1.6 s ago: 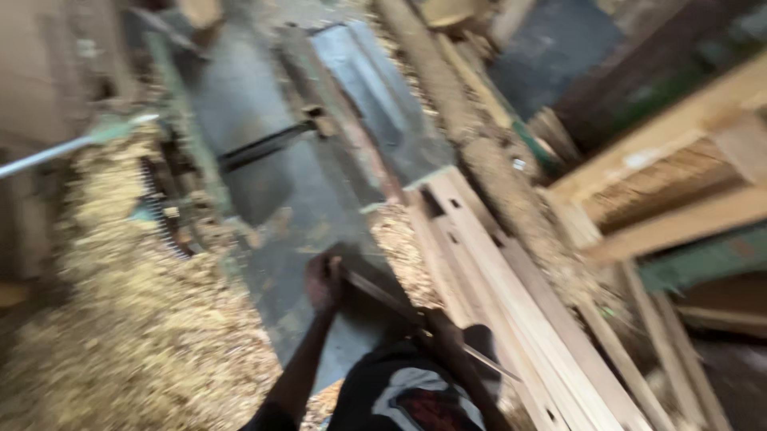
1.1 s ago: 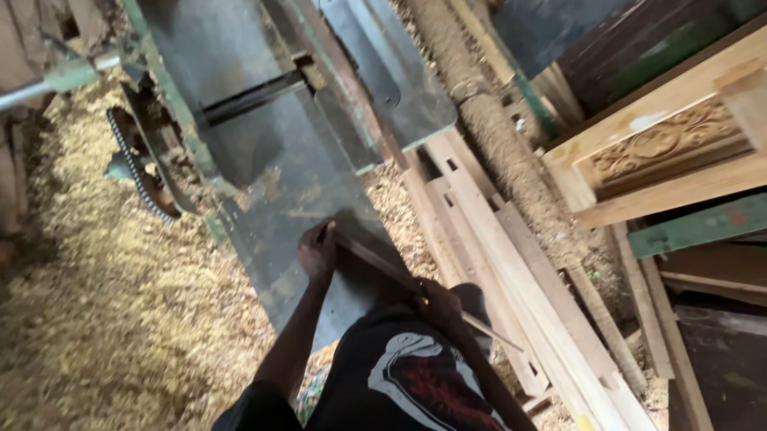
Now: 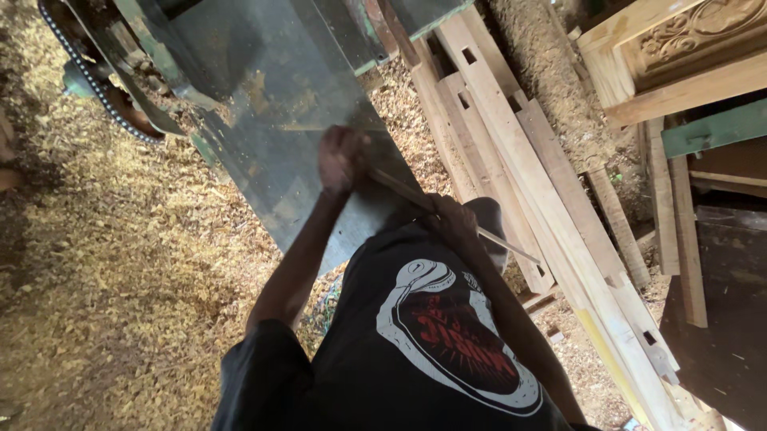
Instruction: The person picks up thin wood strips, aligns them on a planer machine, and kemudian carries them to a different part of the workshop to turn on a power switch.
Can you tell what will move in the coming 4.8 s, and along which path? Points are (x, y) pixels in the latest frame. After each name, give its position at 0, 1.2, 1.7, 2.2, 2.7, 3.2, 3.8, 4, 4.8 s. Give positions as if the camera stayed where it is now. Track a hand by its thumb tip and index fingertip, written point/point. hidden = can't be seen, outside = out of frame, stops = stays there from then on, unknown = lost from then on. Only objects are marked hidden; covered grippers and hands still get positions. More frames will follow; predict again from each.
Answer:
short wood strip: (393, 187) (382, 182) (389, 181) (399, 178) stops
left hand: (364, 141)/(358, 138) (393, 144)/(380, 154) (392, 141)/(378, 150) (393, 134)/(384, 133) (347, 156)/(341, 159) (373, 159)/(351, 116) (363, 153)/(358, 119) (363, 149)/(359, 119) (364, 136)/(351, 121)
right hand: (426, 217)/(429, 198) (416, 212)/(430, 202) (415, 208)/(430, 208) (421, 209)/(431, 194) (426, 215)/(441, 202) (427, 220)/(445, 200) (432, 222)/(444, 207) (433, 223)/(444, 205) (440, 231)/(450, 214)

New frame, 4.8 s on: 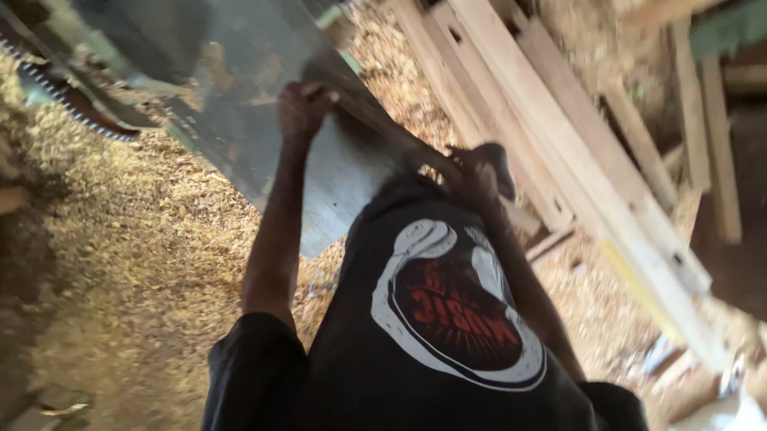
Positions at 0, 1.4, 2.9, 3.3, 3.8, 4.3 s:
long thin wood strip: (425, 156) (434, 152) (434, 142) (443, 116) (439, 102) (421, 103)
short wood strip: (378, 129) (388, 127) (381, 127) (331, 123) (325, 126) (326, 129)
left hand: (336, 97)/(319, 85) (324, 89)/(306, 89) (302, 88)/(290, 80) (239, 95)/(230, 88) (243, 116)/(237, 114) (250, 116)/(247, 119)
right hand: (439, 178)/(445, 158) (478, 178)/(485, 166) (471, 164)/(481, 157) (474, 167)/(486, 147) (468, 152)/(482, 133) (461, 153)/(475, 136)

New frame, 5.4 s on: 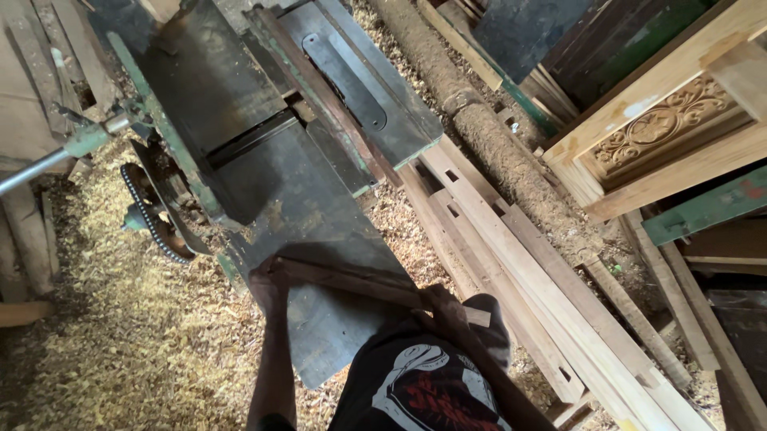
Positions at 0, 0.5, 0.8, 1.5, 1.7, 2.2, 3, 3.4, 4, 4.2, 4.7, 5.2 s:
long thin wood strip: (383, 291) (391, 290) (389, 285) (404, 292) (398, 296) (433, 315) (439, 324) (438, 323) (436, 325) (432, 335) (452, 321) (454, 321)
left hand: (276, 264)/(277, 256) (283, 257)/(281, 253) (281, 253)/(280, 252) (300, 250)/(296, 253) (289, 258)/(285, 267) (329, 266)/(318, 268) (334, 293)/(331, 285) (334, 299)/(330, 291) (330, 298)/(325, 288) (326, 299)/(323, 291) (330, 279)/(330, 268) (340, 282)/(340, 271)
right hand: (413, 313)/(420, 292) (414, 307)/(418, 289) (412, 302)/(417, 272) (418, 303)/(422, 294) (418, 310)/(421, 299) (450, 333)/(458, 318) (453, 341)/(462, 324) (451, 337)/(458, 322) (449, 343)/(456, 325) (445, 358)/(454, 336) (467, 347)/(490, 326) (448, 336)/(454, 313)

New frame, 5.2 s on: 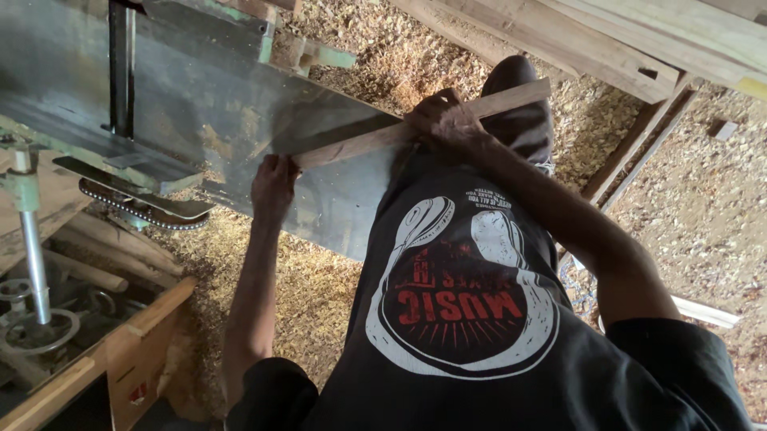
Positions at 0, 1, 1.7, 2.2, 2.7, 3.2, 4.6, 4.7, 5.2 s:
long thin wood strip: (419, 126) (426, 131) (423, 128) (435, 119) (470, 88) (516, 104) (405, 98) stops
short wood strip: hidden (360, 147) (360, 145) (364, 134) (418, 91) (491, 113) hidden hidden (354, 63)
left hand: (296, 168)/(287, 159) (292, 162)/(285, 144) (294, 164)/(289, 147) (289, 146)/(283, 130) (293, 79)/outside (440, 58)/outside outside outside outside
right hand: (421, 143)/(410, 118) (428, 140)/(420, 129) (414, 141)/(419, 126) (443, 132)/(443, 112) (545, 118)/(554, 100) (547, 160)/(542, 144) (477, 116)/(453, 144) (472, 115)/(449, 144) (454, 110)/(435, 113)

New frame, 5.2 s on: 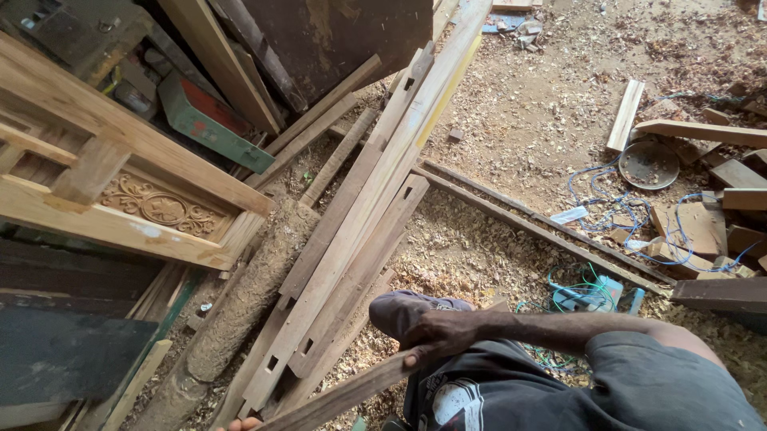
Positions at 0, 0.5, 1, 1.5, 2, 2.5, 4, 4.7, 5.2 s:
long thin wood strip: (383, 375) (383, 362) (387, 383) (345, 305) (344, 325) (345, 339) (323, 327) stops
short wood strip: (339, 403) (325, 394) (308, 382) (287, 368) (313, 414) outside (299, 404) stops
left hand: (217, 430)/(232, 411) (223, 421)/(237, 406) (242, 383)/(253, 372) outside/(167, 421) outside outside outside outside outside
right hand: (413, 361)/(403, 358) (394, 366)/(391, 356) (397, 388)/(393, 382) (395, 299)/(386, 287) (398, 306)/(388, 287) (402, 322)/(369, 292) (380, 317)/(361, 289) (381, 317)/(372, 290) (384, 319)/(369, 293)

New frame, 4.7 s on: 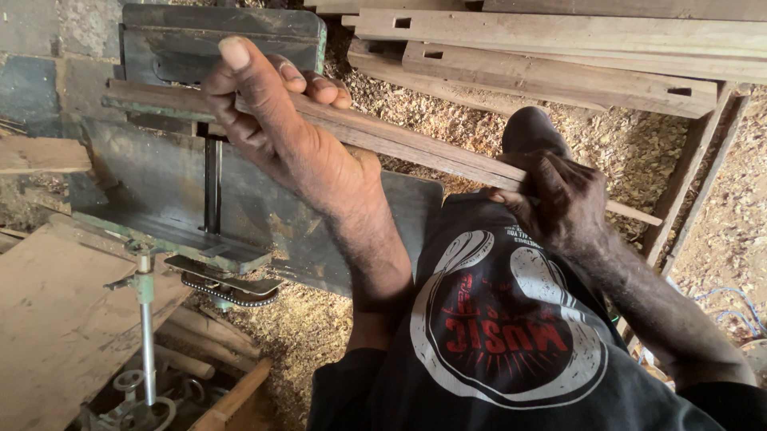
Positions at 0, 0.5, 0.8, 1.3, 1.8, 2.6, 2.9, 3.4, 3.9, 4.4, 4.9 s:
long thin wood strip: (443, 153) (442, 155) (452, 163) (445, 218) (458, 223) (443, 212) (447, 217) (458, 204) (413, 220) (420, 222) (424, 217)
short wood strip: (386, 148) (384, 150) (384, 156) (364, 212) (377, 233) (402, 239) (405, 245) (384, 247) (397, 239) (400, 234) (391, 223)
left hand: (241, 66)/(262, 72) (235, 74)/(257, 79) (241, 97)/(251, 91) (275, 178)/(283, 173) (300, 223)/(310, 225) (354, 239)/(360, 240) (396, 233)/(408, 240) (374, 240)/(376, 238) (399, 248)/(392, 253) (433, 238)/(398, 244) (435, 224)/(401, 231)
right hand: (491, 197)/(513, 170) (491, 199)/(508, 168) (497, 194)/(508, 167) (440, 238)/(452, 222) (442, 243)/(437, 228) (443, 229)/(450, 223) (446, 228)/(457, 229) (464, 223)/(465, 212) (460, 215)/(457, 206) (494, 255)/(494, 229) (484, 252)/(486, 225)

